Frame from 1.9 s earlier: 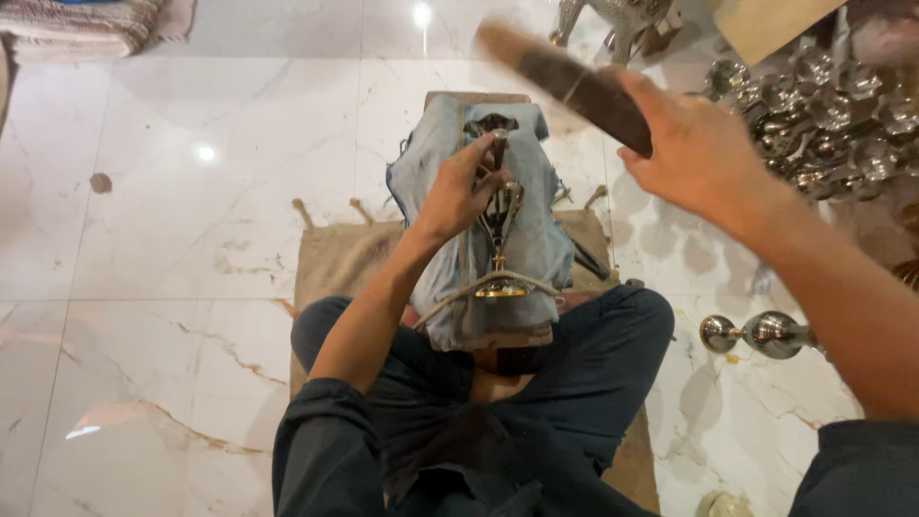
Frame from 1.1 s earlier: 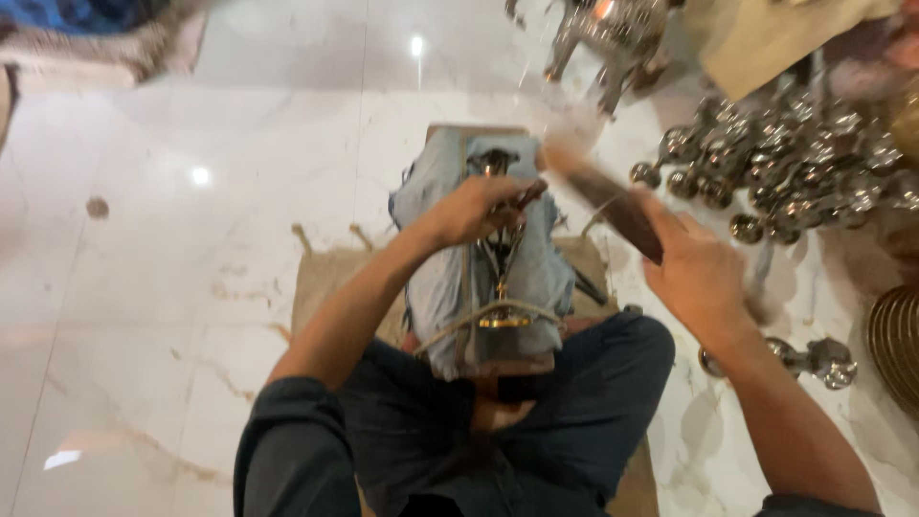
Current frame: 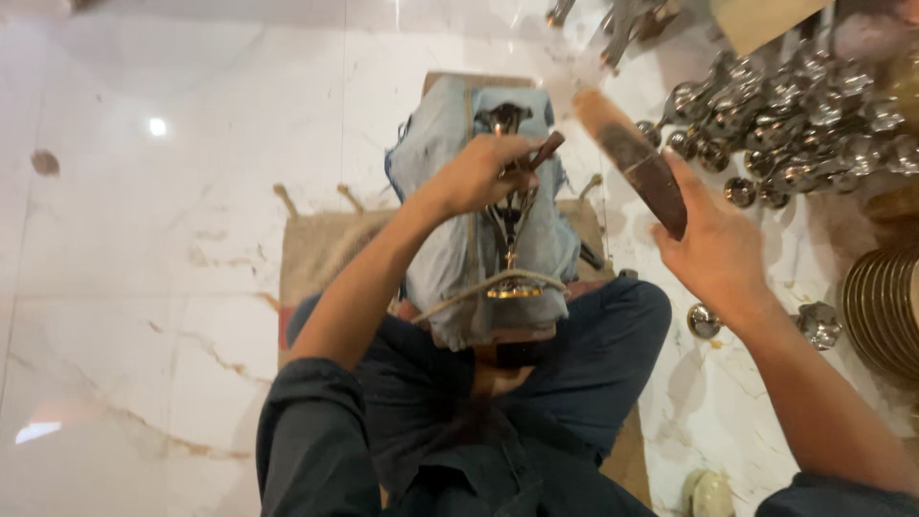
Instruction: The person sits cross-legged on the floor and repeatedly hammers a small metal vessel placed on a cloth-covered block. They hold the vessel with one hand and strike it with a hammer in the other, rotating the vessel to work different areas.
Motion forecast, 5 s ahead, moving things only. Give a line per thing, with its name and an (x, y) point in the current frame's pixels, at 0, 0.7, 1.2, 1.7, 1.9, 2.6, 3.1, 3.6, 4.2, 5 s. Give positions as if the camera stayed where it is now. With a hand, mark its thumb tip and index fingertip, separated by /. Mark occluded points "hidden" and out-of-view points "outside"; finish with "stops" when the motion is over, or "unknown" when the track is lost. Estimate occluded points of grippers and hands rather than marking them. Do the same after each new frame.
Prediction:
wooden mallet stick: (661, 194) (635, 222) (638, 219) (618, 231) (627, 239) (624, 143) (601, 143) (679, 105) (668, 139) (655, 117)
small metal chisel: (536, 157) (511, 140) (518, 139) (511, 141) (531, 155) (495, 164) (468, 199) (506, 158) (485, 183) (487, 169)
left hand: (537, 181)/(552, 146) (531, 170)/(529, 132) (531, 168)/(529, 129) (527, 172)/(524, 115) (539, 179)/(544, 134) (512, 175)/(513, 141) (491, 190)/(474, 182) (521, 177)/(515, 143) (510, 184)/(495, 164) (515, 176)/(499, 154)
right hand: (649, 225)/(682, 149) (615, 252)/(645, 180) (613, 249)/(644, 175) (608, 258)/(628, 189) (633, 268)/(631, 205) (652, 173)/(597, 105) (576, 159)/(456, 106) (649, 137)/(670, 81) (642, 133)/(566, 93) (662, 133)/(606, 98)

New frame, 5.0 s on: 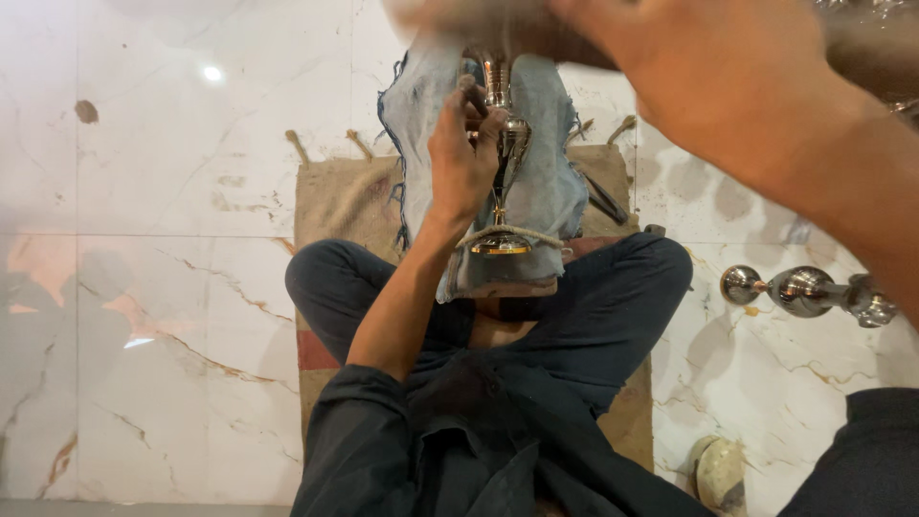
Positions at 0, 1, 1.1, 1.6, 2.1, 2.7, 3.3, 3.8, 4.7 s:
wooden mallet stick: (646, 29) (689, 163) (644, 194) (638, 175) (629, 68) (631, 76) (684, 86) (675, 181) (605, 235)
small metal chisel: (471, 103) (553, 121) (552, 116) (505, 90) (466, 115) (461, 117) (479, 117) (531, 119) (567, 93)
left hand: (502, 110)/(485, 85) (538, 140)/(575, 110) (537, 128)/(567, 96) (514, 120)/(520, 71) (496, 123)/(485, 103) (489, 123)/(478, 110) (505, 125)/(491, 87) (531, 145)/(557, 109) (549, 120)/(580, 76)
right hand: (657, 51)/(584, 7) (643, 212)/(698, 148) (633, 224)/(685, 159) (635, 210)/(640, 127) (599, 78)/(512, 6) (595, 87)/(490, 26) (643, 96)/(595, 8) (665, 197)/(678, 116) (579, 252)/(622, 202)

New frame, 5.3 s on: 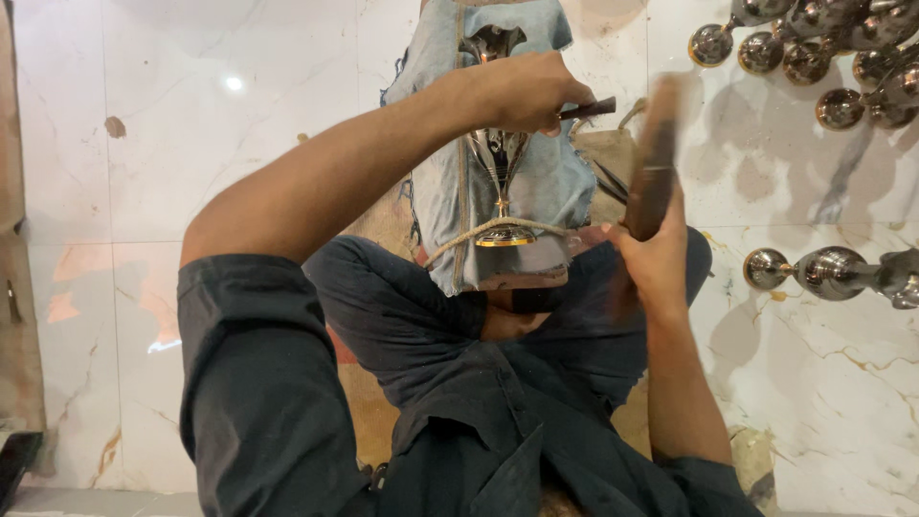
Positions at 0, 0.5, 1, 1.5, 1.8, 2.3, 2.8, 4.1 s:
wooden mallet stick: (648, 198) (630, 203) (706, 86) (665, 91) (625, 184) (653, 206) (660, 182) (657, 95)
small metal chisel: (577, 111) (573, 126) (527, 80) (511, 77) (566, 93) (577, 127) (566, 112) (485, 100)
left hand: (553, 131)/(586, 108) (547, 139)/(565, 127) (531, 109)/(533, 68) (534, 102)/(530, 61) (546, 117)/(580, 69) (551, 142)/(582, 124) (544, 133)/(580, 100) (513, 111)/(504, 82)
right hand: (609, 226)/(667, 168) (600, 234)/(667, 186) (682, 124)/(708, 19) (655, 139)/(664, 29) (620, 213)/(633, 134) (607, 230)/(673, 185) (626, 208)/(692, 147) (682, 129)/(654, 34)

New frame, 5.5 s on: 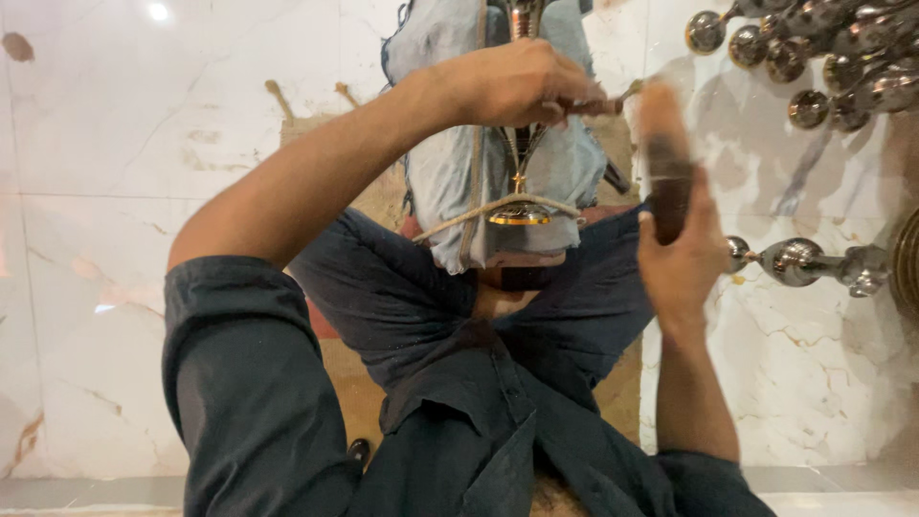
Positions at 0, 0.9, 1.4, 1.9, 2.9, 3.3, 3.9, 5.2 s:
wooden mallet stick: (671, 190) (612, 78) (706, 149) (725, 117) (698, 98) (606, 130) (727, 132) (666, 206)
small metal chisel: (582, 106) (486, 102) (542, 64) (570, 81) (519, 100) (485, 152) (555, 77) (580, 118)
small shiny metal vase: (521, 126) (525, 117) (527, 123) (529, 126) (528, 122) (521, 154) (527, 126) (523, 148)
left hand: (564, 125)/(608, 96) (522, 108)/(504, 95) (545, 86)/(544, 39) (564, 110)/(589, 62) (538, 118)/(535, 82) (508, 132)/(498, 117) (558, 104)/(568, 52) (567, 129)/(607, 102)
right hand: (642, 215)/(726, 167) (677, 73)/(592, 12) (692, 163)/(674, 68) (698, 146)/(762, 69) (706, 141)/(679, 53) (631, 109)/(536, 77) (709, 145)/(714, 70) (640, 231)/(697, 181)

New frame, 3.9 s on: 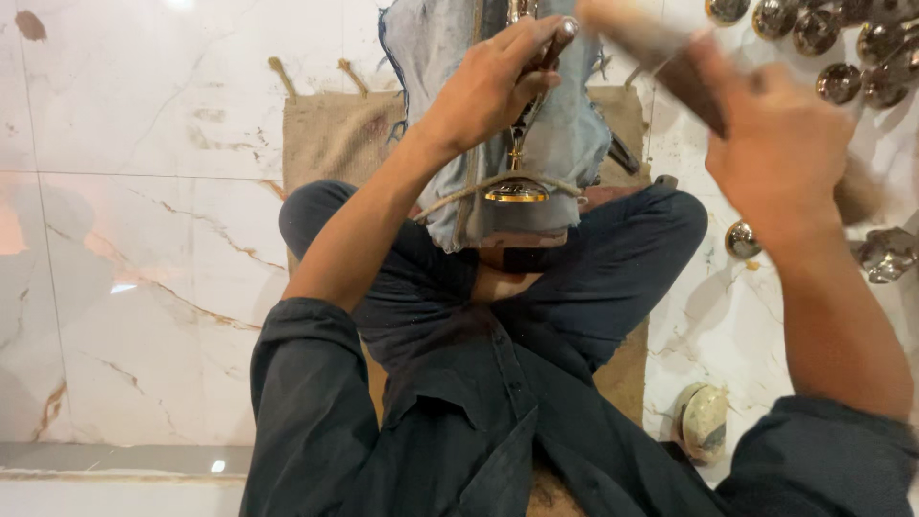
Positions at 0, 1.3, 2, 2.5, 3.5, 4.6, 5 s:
wooden mallet stick: (725, 103) (667, 185) (710, 120) (717, 115) (602, 286) (602, 306) (602, 306)
small metal chisel: (551, 49) (577, 92) (535, 83) (530, 73) (323, 52) (327, 105) (321, 111)
small shiny metal vase: (523, 101) (518, 124) (520, 111) (519, 113) (520, 87) stops
left hand: (555, 78)/(564, 21) (564, 104)/(605, 75) (543, 106)/(548, 72) (541, 96)/(533, 58) (357, 53)/(321, 29) (351, 98)/(323, 81) (347, 102)/(319, 85)
right hand: (713, 120)/(717, 38) (641, 212)/(701, 159) (701, 140)/(725, 64) (724, 142)/(732, 72) (585, 292)/(615, 251) (545, 223)/(548, 199) (528, 251)/(517, 234)

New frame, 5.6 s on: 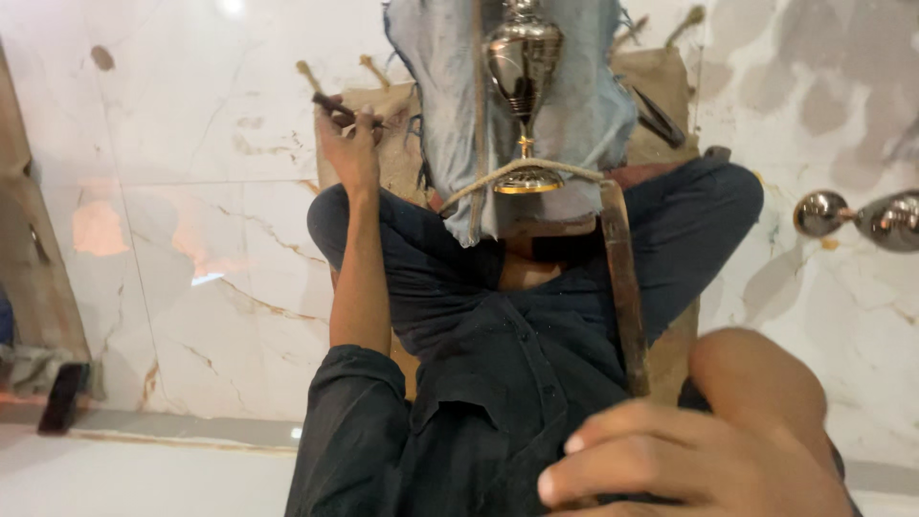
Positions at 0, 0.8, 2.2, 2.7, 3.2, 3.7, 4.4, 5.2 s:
wooden mallet stick: (623, 287) (623, 287) (729, 115) (697, 174) (684, 196) (716, 156) (729, 32) (745, 76)
small metal chisel: (342, 109) (353, 89) (552, 64) (592, 53) (594, 85) (563, 65) (492, 50) (559, 41)
small shiny metal vase: (523, 69) (523, 69) (525, 81) (522, 99) (523, 104) (524, 89) (531, 67) (532, 83)
left hand: (365, 99)/(334, 85) (383, 85)/(355, 67) (556, 83)/(563, 50) (570, 82)/(616, 35) (570, 98)/(614, 70) (554, 88)/(581, 47) (531, 57)/(510, 25) (560, 62)/(574, 15)
right hand: outside/(580, 502) (572, 416)/(554, 395) (749, 139)/(727, 81) (639, 233)/(725, 169) (629, 240)/(676, 183) (658, 221)/(715, 142) (717, 71)/outside (746, 117)/(770, 31)

